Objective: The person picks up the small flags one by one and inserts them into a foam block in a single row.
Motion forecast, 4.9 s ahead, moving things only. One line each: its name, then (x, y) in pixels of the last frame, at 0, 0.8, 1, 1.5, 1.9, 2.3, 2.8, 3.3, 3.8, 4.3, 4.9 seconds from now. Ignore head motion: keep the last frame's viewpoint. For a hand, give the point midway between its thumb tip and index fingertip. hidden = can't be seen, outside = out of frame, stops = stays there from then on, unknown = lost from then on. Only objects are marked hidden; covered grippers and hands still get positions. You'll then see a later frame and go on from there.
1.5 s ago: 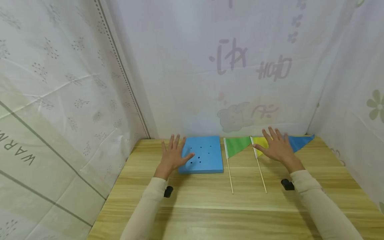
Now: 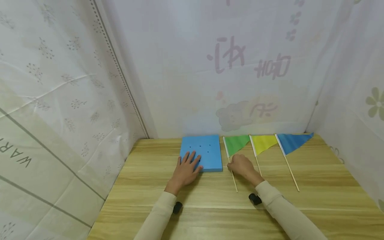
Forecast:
small green flag: (232, 148) (233, 147) (233, 145) (229, 139) (227, 128) (226, 116) (218, 109) (208, 105) (200, 103) (192, 104) (188, 111)
right hand: (228, 168) (229, 168) (228, 167) (227, 161) (224, 152) (220, 145) (211, 136) (202, 131) (194, 127) (185, 127) (181, 130)

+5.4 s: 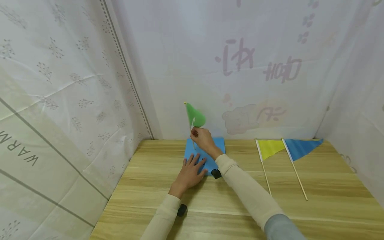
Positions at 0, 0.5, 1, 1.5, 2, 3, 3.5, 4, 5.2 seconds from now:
small yellow flag: (266, 151) (266, 151) (266, 151) (266, 151) (266, 151) (266, 152) (266, 152) (267, 150) (265, 134)
right hand: (185, 136) (186, 136) (202, 135) (235, 142) (256, 156) (263, 172) (263, 171) (264, 169) (260, 157)

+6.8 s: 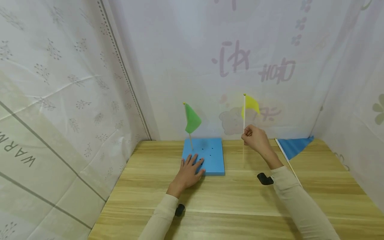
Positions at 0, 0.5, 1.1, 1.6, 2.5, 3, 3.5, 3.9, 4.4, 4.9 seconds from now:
small yellow flag: (248, 107) (240, 103) (230, 100) (222, 100) (210, 101) (203, 105) (203, 107) (203, 109) stops
right hand: (240, 136) (232, 131) (223, 128) (216, 126) (204, 127) (198, 130) (196, 131) (196, 133) (197, 135) (213, 133)

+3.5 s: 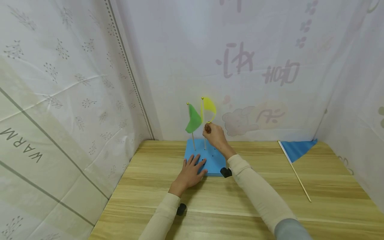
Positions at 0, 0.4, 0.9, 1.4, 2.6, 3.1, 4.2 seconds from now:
right hand: (199, 131) (199, 133) (200, 135) (216, 133) (283, 154) (293, 170) (294, 172)

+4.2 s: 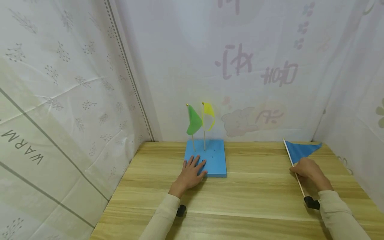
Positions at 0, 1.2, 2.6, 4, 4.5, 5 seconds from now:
small blue flag: (296, 154) (285, 125) (261, 114) (230, 105) (222, 107) (219, 110)
right hand: (294, 172) (279, 155) (252, 137) (221, 128) (213, 129) (210, 131)

